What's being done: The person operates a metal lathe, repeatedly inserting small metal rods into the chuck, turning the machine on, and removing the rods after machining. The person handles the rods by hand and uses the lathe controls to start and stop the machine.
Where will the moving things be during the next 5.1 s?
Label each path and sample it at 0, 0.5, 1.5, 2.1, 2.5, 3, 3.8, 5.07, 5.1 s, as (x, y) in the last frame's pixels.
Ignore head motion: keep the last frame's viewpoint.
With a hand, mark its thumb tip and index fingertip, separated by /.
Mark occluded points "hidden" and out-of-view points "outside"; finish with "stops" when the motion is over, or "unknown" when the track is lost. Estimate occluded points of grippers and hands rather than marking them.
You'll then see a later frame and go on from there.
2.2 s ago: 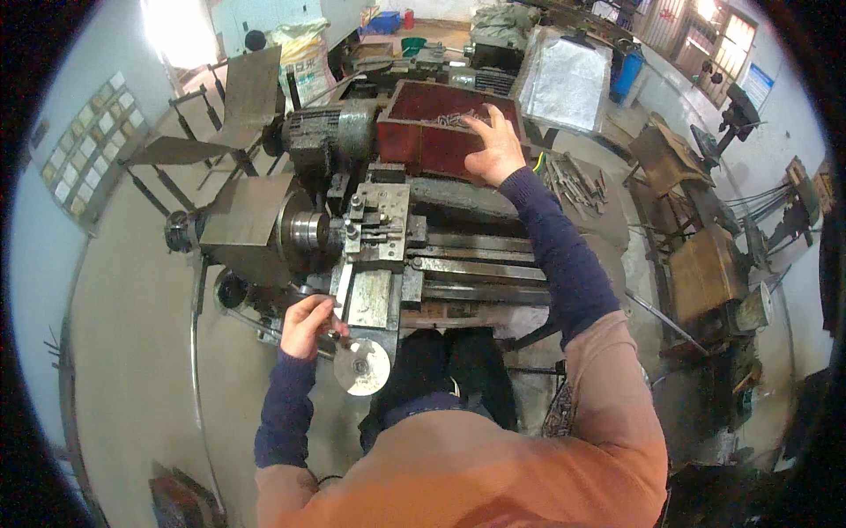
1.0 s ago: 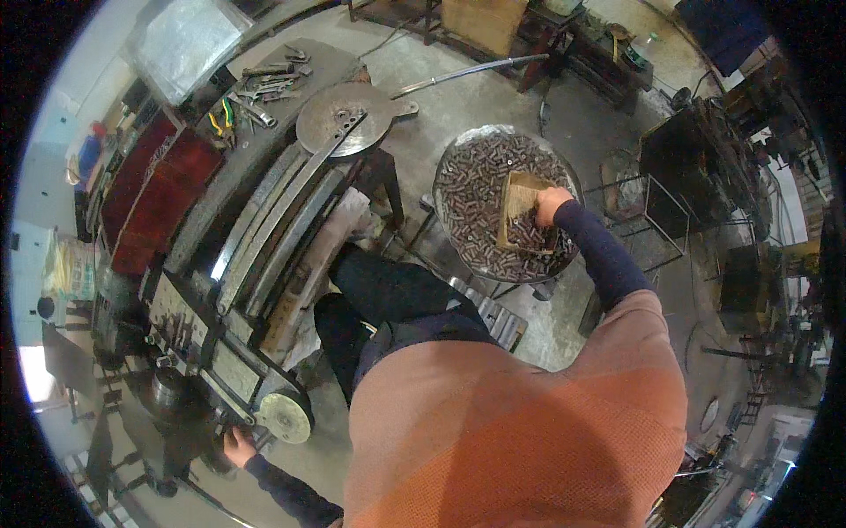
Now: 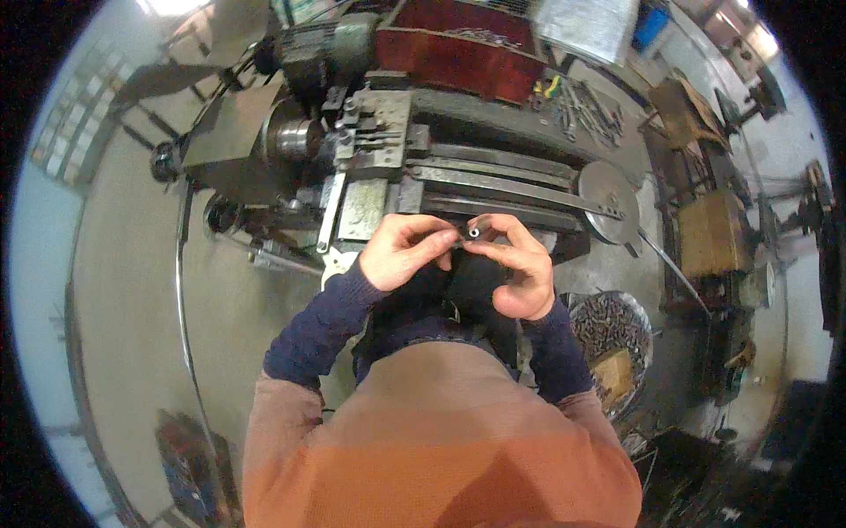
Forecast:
small hollow metal rod: (473, 234) (453, 231) (425, 239) (426, 236) (425, 235) (416, 239) (415, 230) (421, 251) (421, 252)
left hand: (448, 235)/(453, 237) (437, 226)/(450, 249) (405, 236)/(426, 254) (408, 238)/(433, 247) (410, 237)/(432, 249) (401, 238)/(420, 251) (400, 233)/(418, 250) (416, 262)/(420, 247) (416, 261)/(420, 247)
right hand: (493, 287)/(472, 245) (476, 280)/(456, 242) (450, 280)/(427, 247) (449, 281)/(427, 245) (452, 278)/(427, 245) (432, 274)/(418, 247) (443, 267)/(416, 241) (446, 286)/(427, 262) (446, 286)/(426, 262)

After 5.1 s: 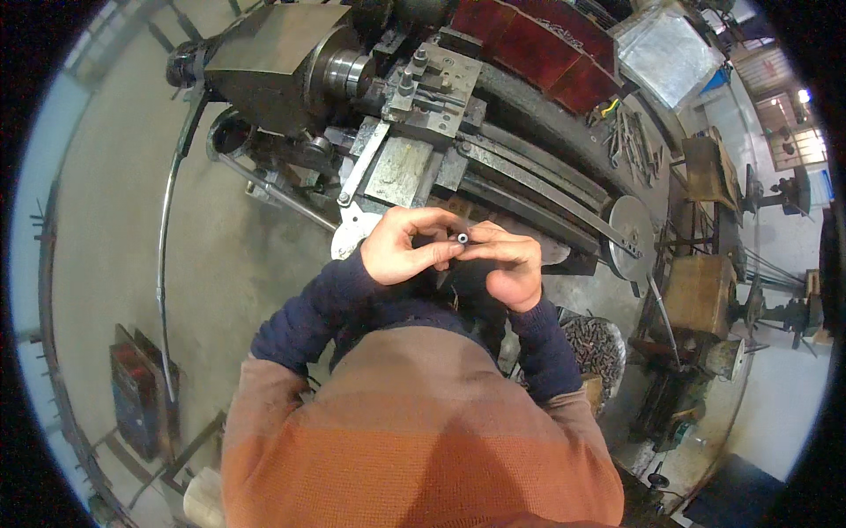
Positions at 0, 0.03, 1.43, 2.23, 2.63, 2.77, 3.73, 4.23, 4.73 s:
small hollow metal rod: (463, 239) (462, 240) hidden hidden (384, 87) (387, 88) hidden hidden hidden
long steel chuck lever: (167, 211) (167, 211) (167, 211) (173, 185) (171, 191) (153, 196) (139, 198) stops
carriage feed lever with steel disc: (660, 302) (660, 302) (660, 302) (660, 302) (660, 302) (660, 302) (660, 302) (647, 295) (632, 308)
left hand: (455, 249)/(461, 233) (455, 248)/(461, 233) (405, 235)/(413, 225) (181, 268)/(169, 262) (175, 257)/(165, 259) (142, 254)/(138, 253) (251, 184)/(254, 175) (226, 171)/(228, 175) (244, 173)/(239, 174)
right hand: (483, 286)/(464, 252) (483, 286)/(463, 252) (452, 249)/(428, 237) (389, 92)/(386, 86) (390, 97)/(386, 88) (396, 96)/(387, 86) (629, 234)/(630, 213) (648, 318)/(655, 321) (624, 342)/(630, 348)

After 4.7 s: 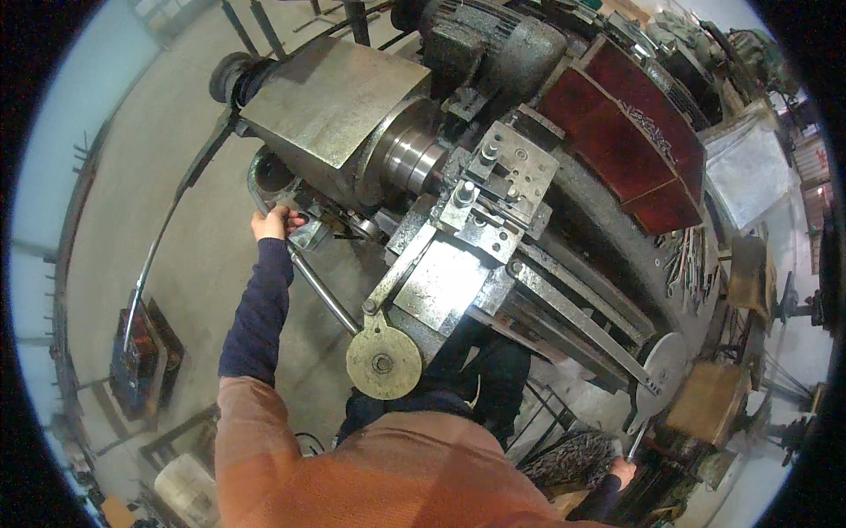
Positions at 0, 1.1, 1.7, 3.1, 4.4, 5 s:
small hollow metal rod: hidden hidden hidden (425, 300) (446, 177) hidden
long steel chuck lever: (167, 222) (167, 222) (167, 222) (167, 222) (187, 207) (166, 212)
carriage feed lever with steel disc: (638, 436) (663, 455) stops
lathe power switch handle: (301, 227) (299, 214) (301, 224) (285, 232) (285, 232) (286, 225)
left hand: (283, 210)/(279, 208) (300, 221)/(295, 209) (295, 226)/(292, 219) (423, 291)/(435, 298) (168, 252)/(164, 244) (288, 229)/(279, 217)
right hand: (621, 459)/(625, 464) (615, 439)/(633, 431) (666, 338)/(676, 313) (440, 354)/(423, 318) (453, 198)/(444, 174) (550, 273)/(549, 229)

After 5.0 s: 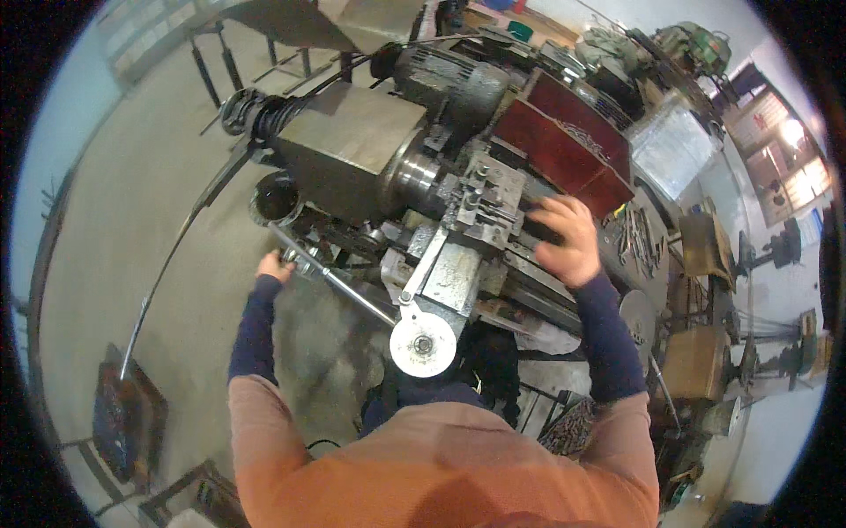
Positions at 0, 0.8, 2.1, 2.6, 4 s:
cross-slide lever with brass disc: (357, 296) (356, 295) (322, 344) (320, 348) (329, 355)
carriage feed lever with steel disc: (660, 379) (648, 381) (635, 392) (629, 395) (659, 377)
lathe carriage with tool post: (486, 201) (458, 204) (461, 218) (462, 221) (474, 229)
lathe power switch handle: (287, 257) (297, 249) stops
left hand: (285, 263)/(273, 253) (270, 223)/(271, 231) (243, 314)/(246, 315) (241, 315)/(238, 314) (297, 256)/(290, 253)
right hand: (541, 249)/(536, 218) (643, 400)/(652, 395) (630, 415)/(635, 421) (618, 418)/(625, 423) (620, 388)/(628, 379)

